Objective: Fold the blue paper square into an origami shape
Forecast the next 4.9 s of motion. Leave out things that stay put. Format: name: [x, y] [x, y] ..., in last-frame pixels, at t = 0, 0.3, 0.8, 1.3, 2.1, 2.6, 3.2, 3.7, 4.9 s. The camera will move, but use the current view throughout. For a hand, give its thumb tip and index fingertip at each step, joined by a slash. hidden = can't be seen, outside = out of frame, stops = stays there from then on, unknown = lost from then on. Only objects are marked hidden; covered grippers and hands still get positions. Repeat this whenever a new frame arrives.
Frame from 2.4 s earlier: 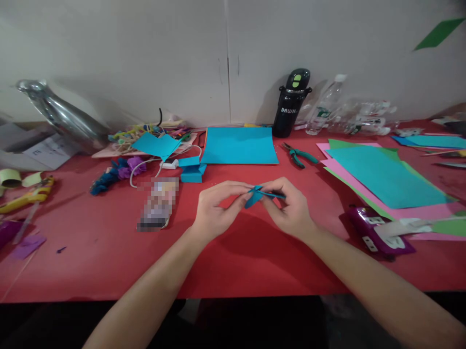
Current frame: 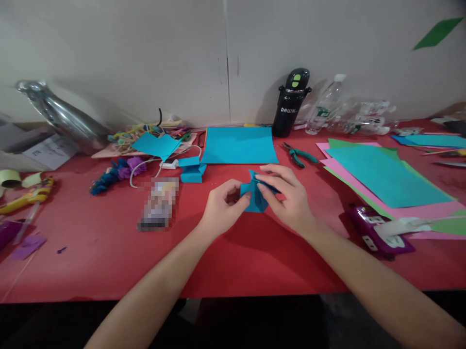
folded blue origami paper: [253, 194] [254, 198] [252, 202] [248, 201] [247, 187] [248, 193] [255, 207] stops
left hand: [251, 195]/[249, 197] [252, 193]/[251, 202] [249, 187]/[248, 197] [245, 185]/[246, 188] [241, 180]/[240, 180] [246, 187]/[245, 185] [245, 198]/[238, 203] [246, 206]/[251, 205] [241, 216]/[250, 210]
right hand: [264, 188]/[255, 178] [260, 189]/[255, 186] [257, 189]/[253, 187] [260, 193]/[245, 184] [258, 183]/[258, 189] [257, 187]/[258, 195] [254, 197]/[272, 204] [257, 197]/[277, 206] [267, 207]/[256, 201]

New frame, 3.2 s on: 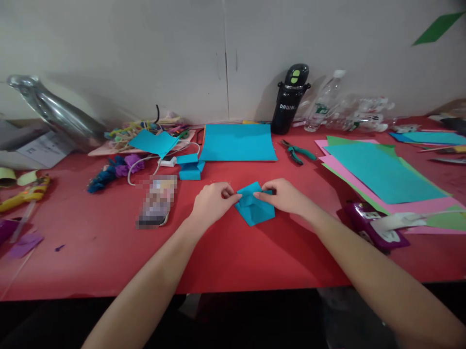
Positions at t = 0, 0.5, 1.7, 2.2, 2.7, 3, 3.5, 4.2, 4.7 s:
left hand: [244, 195]/[237, 200] [245, 203]/[251, 202] [240, 213]/[249, 207] [239, 211]/[250, 210] [243, 200]/[236, 198] [242, 204]/[238, 200] [243, 197]/[237, 196] [243, 214]/[248, 206] [247, 202]/[246, 208]
right hand: [253, 193]/[271, 201] [256, 194]/[277, 202] [266, 204]/[255, 198] [279, 189]/[270, 189] [258, 202]/[266, 196] [258, 202]/[264, 197] [258, 193]/[268, 188] [269, 202]/[261, 203] [257, 199]/[253, 199]

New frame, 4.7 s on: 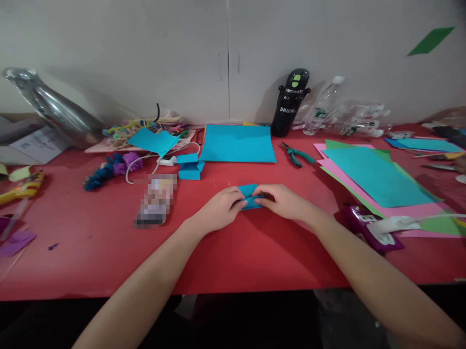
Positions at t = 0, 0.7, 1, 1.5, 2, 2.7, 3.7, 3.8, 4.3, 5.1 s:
left hand: [246, 203]/[244, 209] [246, 202]/[241, 206] [246, 202]/[239, 207] [244, 205]/[250, 207] [249, 204]/[250, 204] [250, 204]/[249, 203] [244, 204]/[245, 199] [243, 203]/[245, 199] [243, 205]/[245, 197] [243, 206]/[241, 197]
right hand: [256, 201]/[251, 201] [258, 201]/[256, 201] [259, 200]/[257, 201] [261, 201]/[257, 202] [259, 201]/[257, 202] [254, 203]/[255, 202] [260, 202]/[257, 201] [260, 202]/[258, 202] [251, 206]/[255, 200] [261, 204]/[261, 197]

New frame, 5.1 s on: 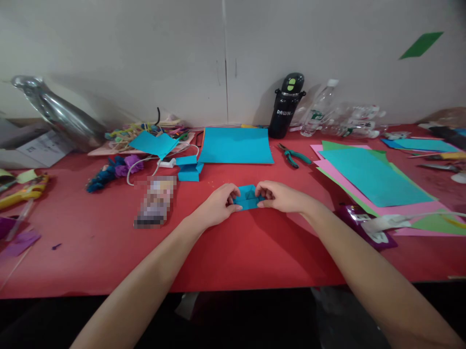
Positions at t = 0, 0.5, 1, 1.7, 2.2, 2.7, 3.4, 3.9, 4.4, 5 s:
folded blue origami paper: [248, 198] [247, 197] [247, 197] [248, 197] [247, 195] [244, 191] [245, 189] [241, 184] [248, 184] [247, 189]
left hand: [240, 207]/[239, 198] [240, 207]/[240, 199] [240, 207]/[239, 197] [248, 214]/[244, 203] [244, 209]/[243, 199] [241, 203]/[243, 195] [236, 193]/[246, 183] [230, 186]/[235, 177] [239, 194]/[244, 182] [234, 194]/[248, 176]
right hand: [258, 205]/[258, 198] [244, 208]/[254, 196] [252, 206]/[257, 196] [265, 196]/[258, 190] [262, 199]/[254, 189] [259, 189]/[254, 189] [258, 191]/[254, 191] [251, 185]/[255, 171] [247, 188]/[256, 200] [256, 192]/[245, 175]

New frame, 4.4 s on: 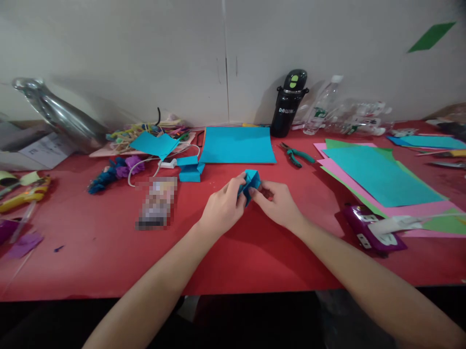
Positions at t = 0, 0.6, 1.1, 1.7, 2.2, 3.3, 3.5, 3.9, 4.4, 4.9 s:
folded blue origami paper: [250, 184] [250, 189] [248, 182] [248, 186] [245, 184] [253, 190] [253, 190] [258, 193] stops
left hand: [241, 194]/[246, 183] [236, 194]/[250, 176] [247, 193]/[239, 163] [241, 187]/[241, 185] [237, 185]/[243, 180] [243, 189]/[251, 179] [245, 192]/[251, 180] [250, 200]/[258, 182] [243, 192]/[254, 182] [237, 190]/[248, 187]
right hand: [250, 189]/[259, 201] [259, 192]/[247, 176] [265, 187]/[251, 176] [260, 184]/[265, 173] [261, 180]/[258, 184] [259, 181]/[264, 198] [258, 183]/[258, 194] [254, 188]/[255, 197] [256, 186]/[256, 191] [255, 187]/[254, 195]

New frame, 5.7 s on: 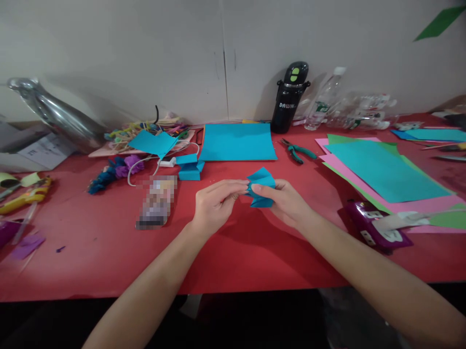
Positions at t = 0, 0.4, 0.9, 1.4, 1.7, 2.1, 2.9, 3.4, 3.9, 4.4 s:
folded blue origami paper: [261, 187] [263, 186] [262, 184] [261, 181] [261, 181] [260, 182] [260, 182] [256, 182] [257, 185] [250, 186]
left hand: [240, 191]/[250, 191] [249, 196]/[255, 188] [243, 193]/[250, 193] [241, 196]/[248, 192] [239, 194]/[246, 194] [239, 197]/[248, 197] [245, 187]/[248, 181] [242, 184]/[245, 177] [243, 186]/[244, 183] [239, 184]/[239, 190]
right hand: [252, 187]/[251, 188] [253, 187]/[254, 186] [253, 190]/[254, 188] [253, 190]/[251, 186] [252, 189]/[250, 186] [253, 189]/[252, 186] [254, 186]/[251, 188] [256, 181]/[255, 188] [261, 178]/[258, 185] [257, 183]/[254, 178]

